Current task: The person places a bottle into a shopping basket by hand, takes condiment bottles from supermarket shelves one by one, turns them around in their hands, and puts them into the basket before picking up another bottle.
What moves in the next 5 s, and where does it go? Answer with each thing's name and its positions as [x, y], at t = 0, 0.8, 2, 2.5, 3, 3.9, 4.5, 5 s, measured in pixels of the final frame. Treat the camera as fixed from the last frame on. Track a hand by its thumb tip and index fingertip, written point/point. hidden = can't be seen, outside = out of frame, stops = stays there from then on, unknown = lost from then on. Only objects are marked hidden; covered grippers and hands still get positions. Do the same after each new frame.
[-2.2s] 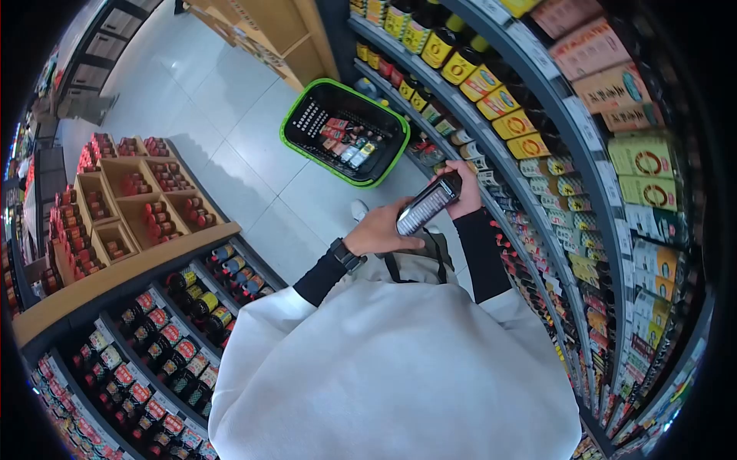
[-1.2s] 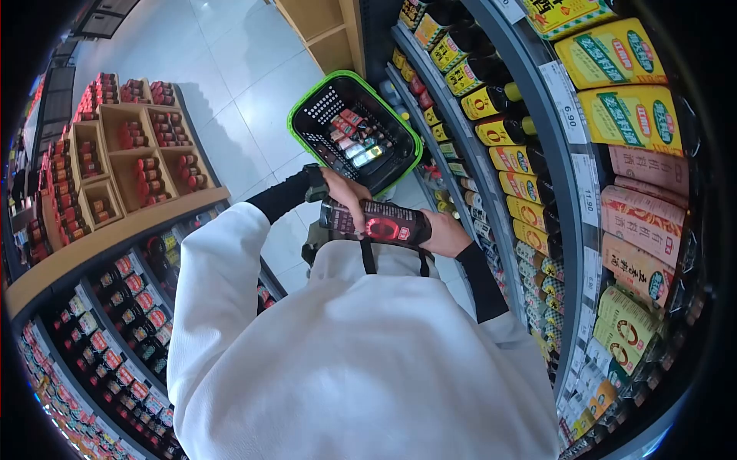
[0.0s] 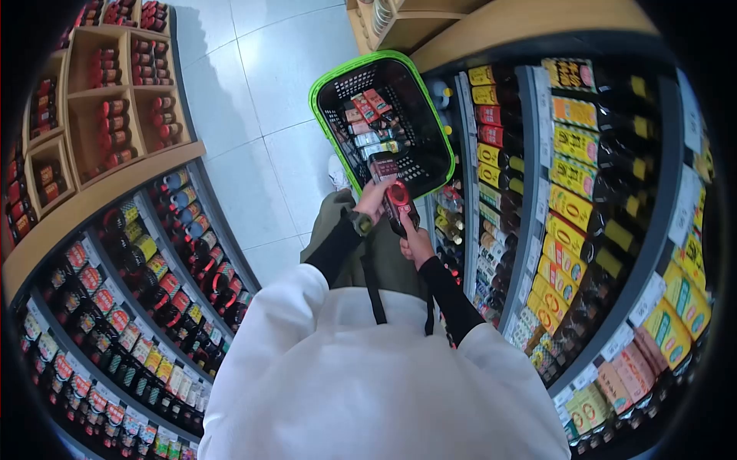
dark bottle with maroon and red label: [394, 192] [356, 122] [350, 115] [353, 116] [353, 116] hidden hidden hidden
left hand: [391, 176]/[395, 176] [362, 137]/[365, 136] [365, 131]/[371, 130] [371, 133]/[377, 132] [364, 161]/[374, 162] [401, 257]/[409, 266] [412, 313]/[411, 320] [448, 350]/[447, 348]
right hand: [403, 213]/[404, 234] [366, 132]/[375, 149] [356, 133]/[362, 139] [360, 143]/[366, 141] [401, 191]/[399, 188] [445, 294]/[443, 290] [425, 352]/[423, 344] [443, 370]/[439, 363]

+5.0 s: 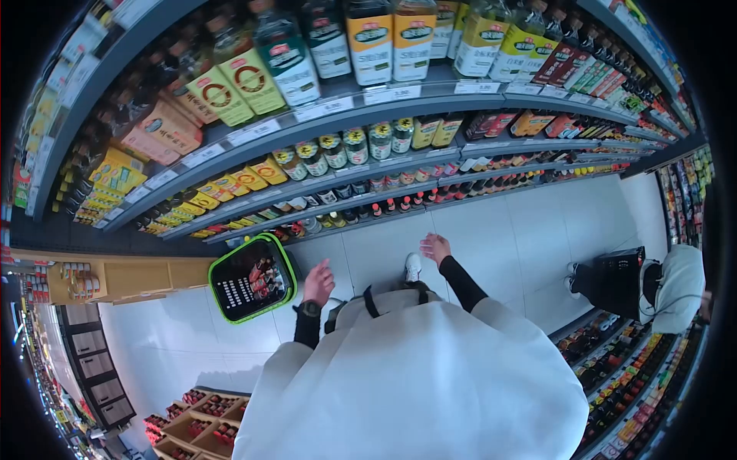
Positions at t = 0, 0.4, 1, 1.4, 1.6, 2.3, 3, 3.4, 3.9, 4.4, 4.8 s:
clear rice vinegar bottle with green checkered label: hidden [400, 139] [400, 139] [400, 139] [399, 143] [390, 166] [402, 226] [382, 215] [392, 212] [407, 201] [404, 207]
left hand: [321, 265]/[329, 262] [387, 240]/[394, 236] [364, 241]/[370, 237] [375, 196]/[381, 195] [375, 191]/[382, 192] [369, 176]/[383, 173] [378, 228]/[402, 231] [363, 255]/[395, 244] [372, 233]/[412, 237] [405, 217]/[431, 222] [402, 214]/[434, 225]
right hand: [431, 233]/[425, 237] [450, 192]/[455, 206] [412, 147]/[413, 144] [384, 127]/[388, 121] [377, 124]/[383, 118] [373, 160]/[373, 153] [386, 170]/[390, 188] [375, 123]/[352, 151] [384, 123]/[364, 150] [411, 114]/[392, 136] [413, 117]/[395, 136]

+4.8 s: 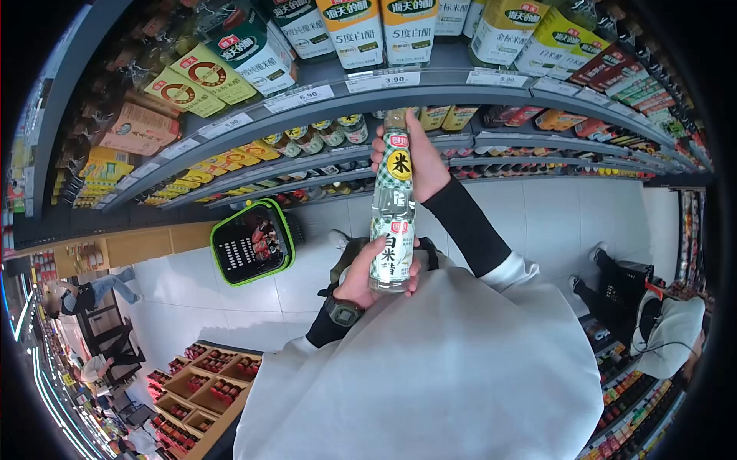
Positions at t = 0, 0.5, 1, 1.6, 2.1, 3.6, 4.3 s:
clear rice vinegar bottle with green checkered label: [394, 207] [390, 212] [402, 212] [399, 219] [393, 208] [390, 212] [380, 217]
left hand: [378, 233]/[417, 245] [362, 221]/[414, 227] [379, 225]/[423, 224] [373, 258]/[424, 245] [365, 223]/[414, 224] [374, 210]/[411, 213] [372, 261]/[388, 243]
right hand: [408, 111]/[382, 134] [401, 132]/[381, 149] [409, 137]/[393, 154] [429, 114]/[393, 143] [409, 131]/[388, 149] [396, 156]/[382, 170] [417, 136]/[373, 149]

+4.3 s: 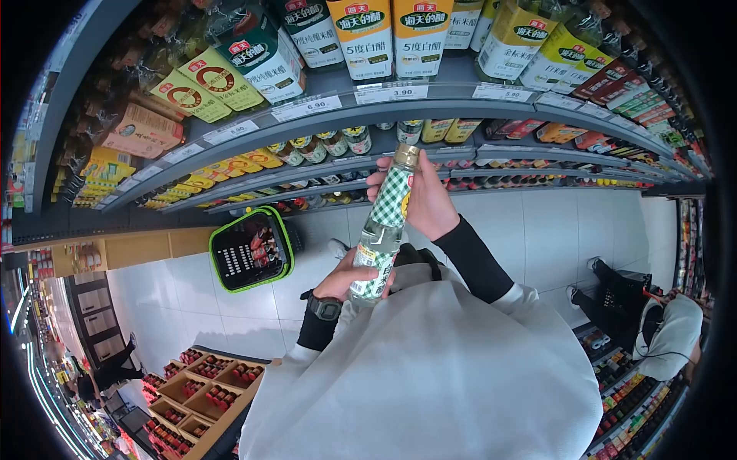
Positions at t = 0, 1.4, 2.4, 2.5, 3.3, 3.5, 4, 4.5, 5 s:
clear rice vinegar bottle with green checkered label: [383, 229] [403, 222] [407, 224] [406, 226] [405, 229] [408, 230] [407, 228] [404, 228] [397, 229]
left hand: [376, 273]/[391, 255] [392, 261]/[426, 239] [393, 265]/[429, 247] [393, 263]/[429, 247] [388, 252]/[425, 262] [402, 254]/[422, 257] [405, 255]/[426, 258] [379, 238]/[441, 246] [371, 269]/[421, 248]
right hand: [423, 149]/[379, 162] [421, 119]/[395, 151] unknown

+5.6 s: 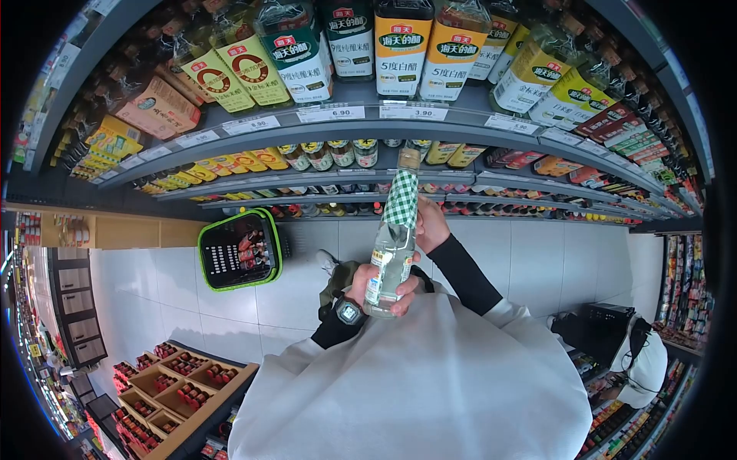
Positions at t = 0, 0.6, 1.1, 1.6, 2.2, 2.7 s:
left hand: [372, 271]/[418, 261] [371, 274]/[417, 264] [368, 276]/[416, 263] [367, 276]/[415, 262] [410, 264]/[413, 257] [383, 251]/[422, 251]
right hand: [414, 195]/[400, 200] [406, 206]/[397, 191] [403, 209]/[398, 191] [418, 185]/[402, 179] [415, 162]/[403, 174] [398, 169]/[403, 182]

